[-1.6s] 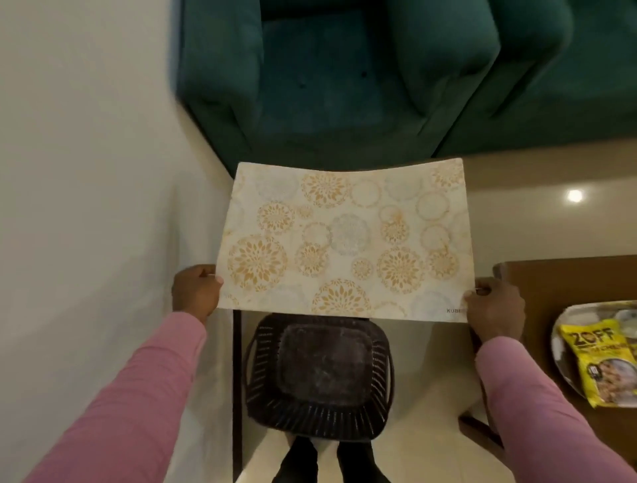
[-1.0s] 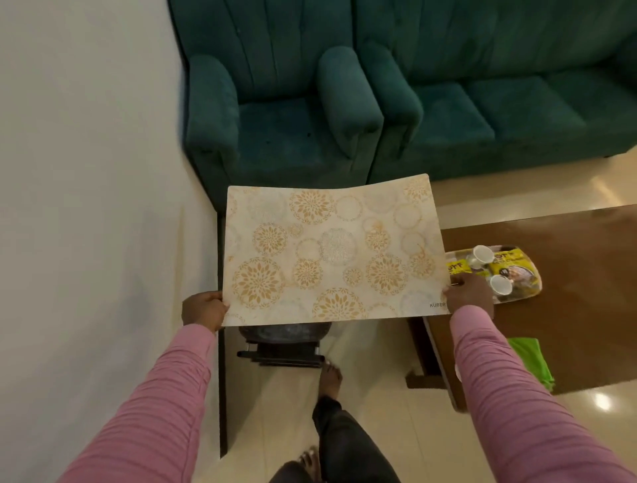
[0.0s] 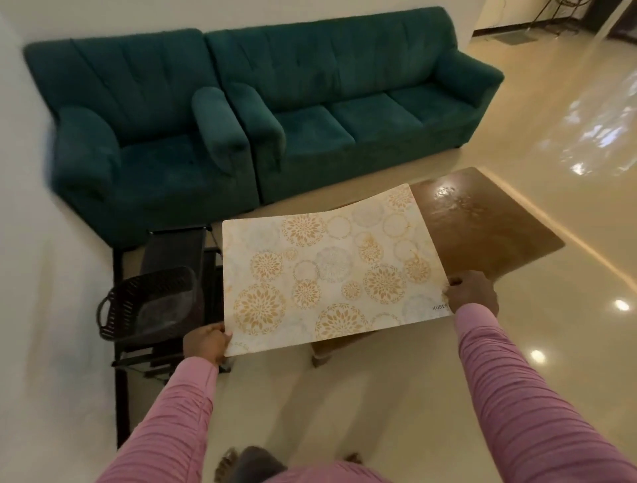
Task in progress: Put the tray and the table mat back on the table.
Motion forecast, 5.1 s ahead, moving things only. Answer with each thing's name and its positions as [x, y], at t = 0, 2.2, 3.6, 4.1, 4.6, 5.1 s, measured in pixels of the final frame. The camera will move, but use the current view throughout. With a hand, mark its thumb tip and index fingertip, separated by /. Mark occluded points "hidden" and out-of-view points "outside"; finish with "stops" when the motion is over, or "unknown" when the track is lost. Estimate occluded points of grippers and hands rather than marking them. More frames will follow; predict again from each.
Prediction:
cream table mat with gold floral circles: [331, 271] [424, 236] [429, 230] stops
tray with two white cups and yellow packets: [339, 244] [339, 244] [339, 244] [335, 242] [355, 241] [421, 229]
left hand: [231, 339]/[228, 329] [398, 263]/[396, 263] [362, 242]/[364, 252] [294, 257]/[291, 260] [322, 249]/[319, 261] [385, 246]/[392, 241]

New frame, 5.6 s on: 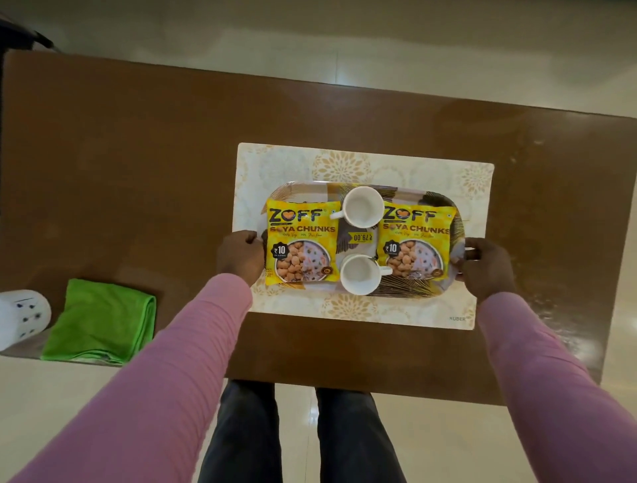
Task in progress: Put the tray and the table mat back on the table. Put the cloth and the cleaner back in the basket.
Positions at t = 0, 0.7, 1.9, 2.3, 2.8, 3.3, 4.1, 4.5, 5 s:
tray with two white cups and yellow packets: [362, 240] [367, 227] stops
folded green cloth: [102, 322] [102, 322] [102, 322] [102, 322] [102, 322] [102, 322] [100, 320] [57, 338] outside
white spray bottle with black and green nozzle: [20, 318] [20, 318] [20, 318] [20, 318] [20, 318] [20, 318] [3, 318] outside outside
left hand: [257, 241]/[265, 251] [247, 272]/[235, 242] outside outside outside outside outside outside outside
right hand: [454, 261]/[456, 244] [455, 284]/[476, 267] outside outside outside outside/[46, 368] [102, 316]/[150, 305] [66, 328]/[103, 315] outside

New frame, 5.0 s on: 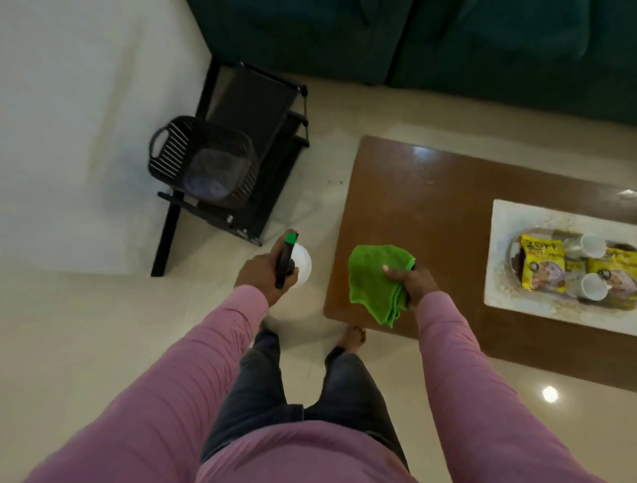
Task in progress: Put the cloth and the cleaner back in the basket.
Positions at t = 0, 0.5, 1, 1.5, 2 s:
folded green cloth: [379, 282] [268, 260] [236, 203] [214, 159] [225, 163]
white spray bottle with black and green nozzle: [293, 264] [158, 230] [132, 162] [154, 136] [181, 145]
left hand: [295, 268]/[283, 231] [161, 232]/[147, 189] [134, 163]/[122, 124] [159, 141]/[155, 108] [187, 149]/[187, 124]
right hand: [381, 270]/[393, 267] [272, 254]/[289, 243] [238, 189]/[261, 186] [215, 149]/[237, 148] [225, 156]/[239, 155]

